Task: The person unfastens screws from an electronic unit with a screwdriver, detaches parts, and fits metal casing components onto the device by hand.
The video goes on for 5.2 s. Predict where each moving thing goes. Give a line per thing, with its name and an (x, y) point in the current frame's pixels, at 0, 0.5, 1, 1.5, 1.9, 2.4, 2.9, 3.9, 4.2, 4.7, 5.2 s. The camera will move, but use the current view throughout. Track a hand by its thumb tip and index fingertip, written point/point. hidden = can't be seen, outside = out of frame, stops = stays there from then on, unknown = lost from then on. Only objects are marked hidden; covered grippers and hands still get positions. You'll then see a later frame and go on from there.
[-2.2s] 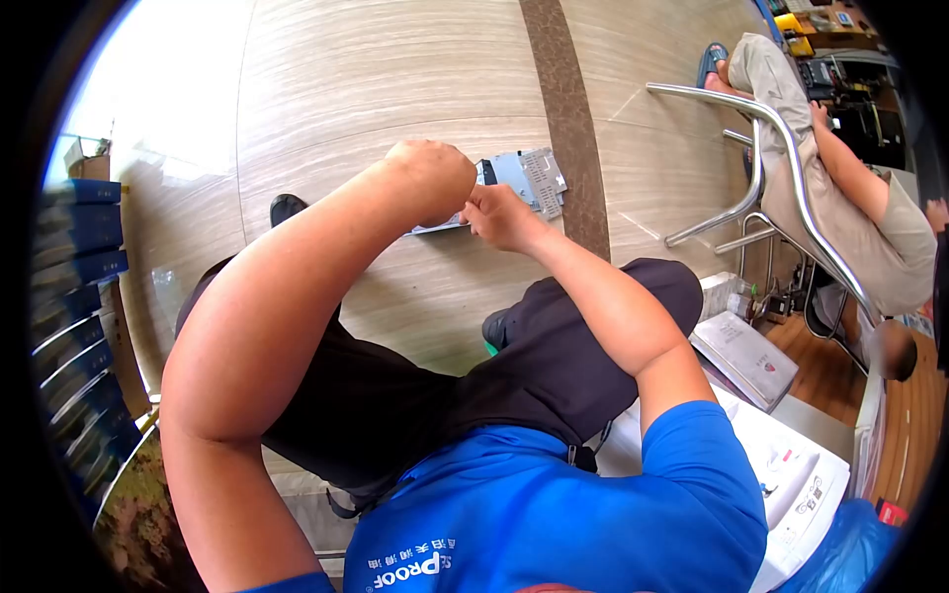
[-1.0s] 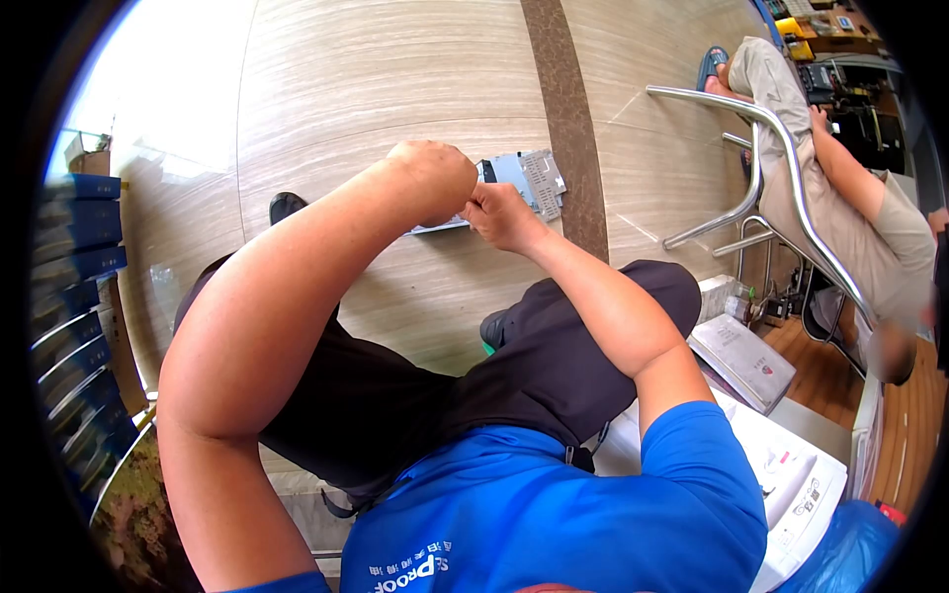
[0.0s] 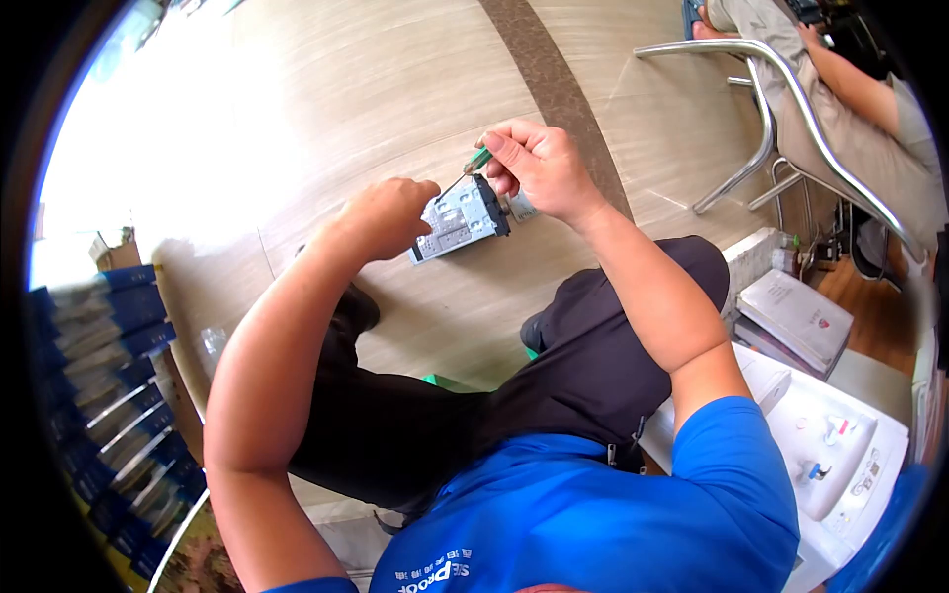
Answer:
green-handled screwdriver: (473, 165) (503, 155) (501, 163) (495, 192) (491, 181) (765, 105) hidden hidden hidden hidden hidden
left hand: (423, 228)/(431, 197) (458, 201)/(452, 194) (453, 204)/(443, 198) (441, 213)/(446, 209) (442, 212)/(448, 208) (457, 193)/(451, 192) (455, 205)/(450, 204) (464, 200)/(458, 199) stops
right hand: (487, 136)/(480, 152) (516, 130)/(505, 144) (516, 130)/(507, 147) (508, 138)/(494, 165) (511, 136)/(501, 157) (784, 127)/(747, 56) unknown

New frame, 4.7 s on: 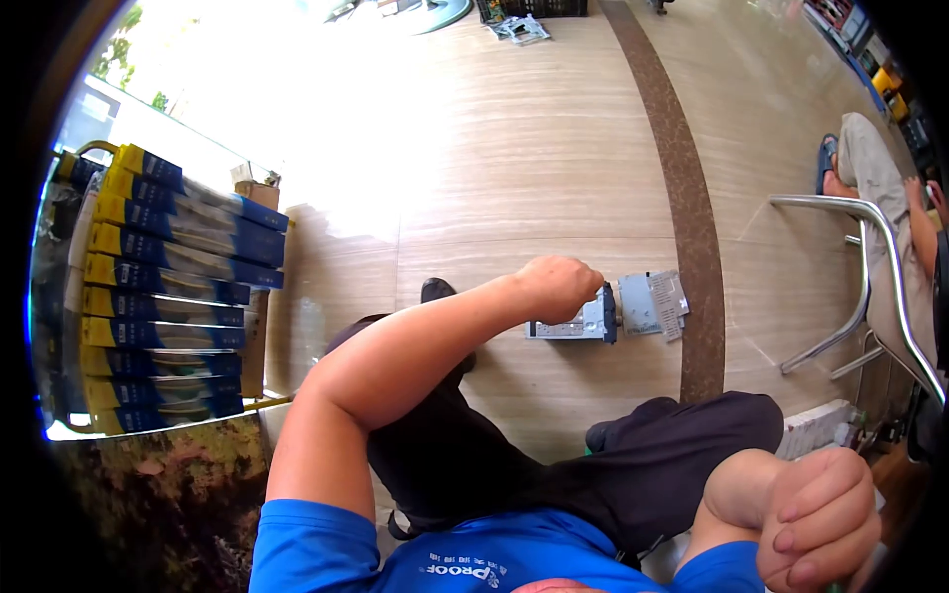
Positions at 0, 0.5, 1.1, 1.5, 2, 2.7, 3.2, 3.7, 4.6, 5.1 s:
green-handled screwdriver: hidden hidden (836, 573) (836, 575) (835, 577) (832, 572) hidden hidden (809, 574) (817, 577)

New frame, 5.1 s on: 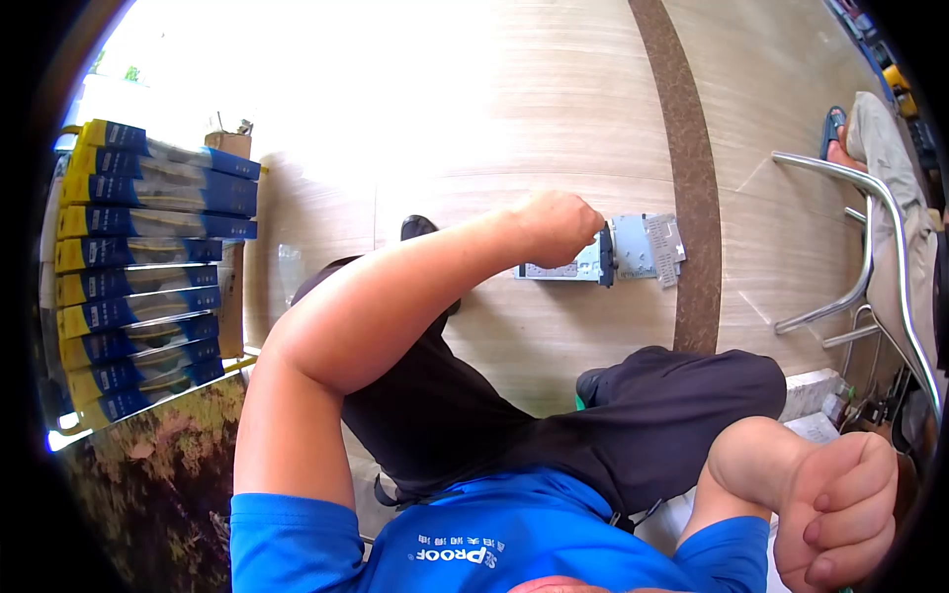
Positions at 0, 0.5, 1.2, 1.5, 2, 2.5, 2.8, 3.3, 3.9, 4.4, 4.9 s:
green-handled screwdriver: hidden hidden hidden hidden hidden hidden hidden (889, 339) (813, 285) hidden hidden
left hand: (587, 242)/(575, 238) (585, 244)/(574, 237) (587, 243)/(575, 238) (585, 243)/(573, 238) (586, 243)/(573, 239) (584, 244)/(574, 239) (578, 242)/(575, 240) (581, 237)/(568, 228) (591, 241)/(574, 232) (598, 238)/(596, 233) (624, 237)/(620, 227)

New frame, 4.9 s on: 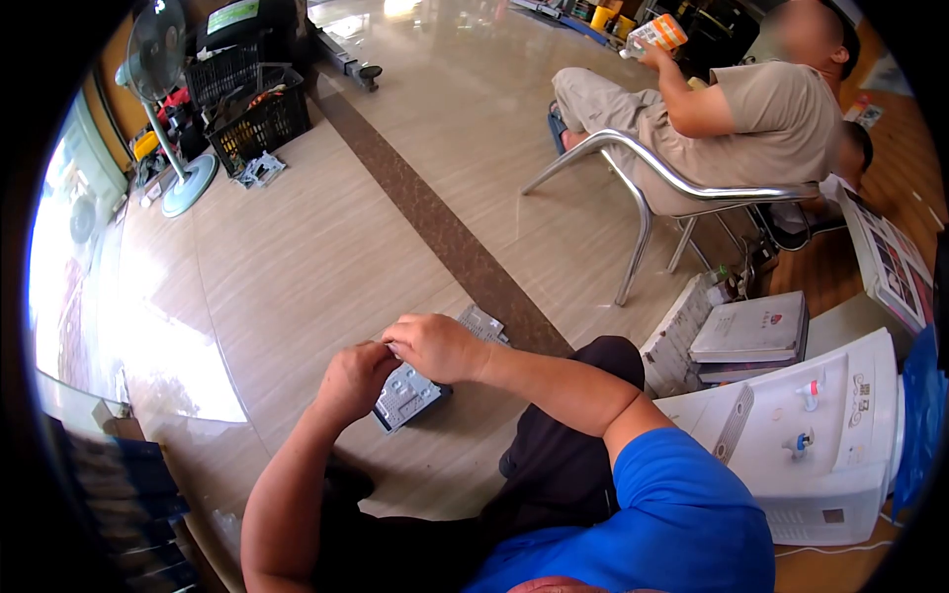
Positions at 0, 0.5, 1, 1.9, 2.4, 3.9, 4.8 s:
perforated metal bracket: (482, 323) (482, 323) (482, 323) (475, 326) (476, 324) hidden (392, 399)
left hand: (398, 363)/(393, 359) (397, 357)/(385, 359) (400, 357)/(384, 360) (382, 405)/(370, 393) (382, 406)/(368, 396) (360, 393)/(348, 383) (343, 394)/(331, 383)
right hand: (395, 347)/(394, 345) (397, 349)/(396, 345) (399, 350)/(398, 346) (476, 341)/(478, 339) (472, 352)/(473, 352) (369, 388)/(372, 380) (372, 391)/(370, 381)

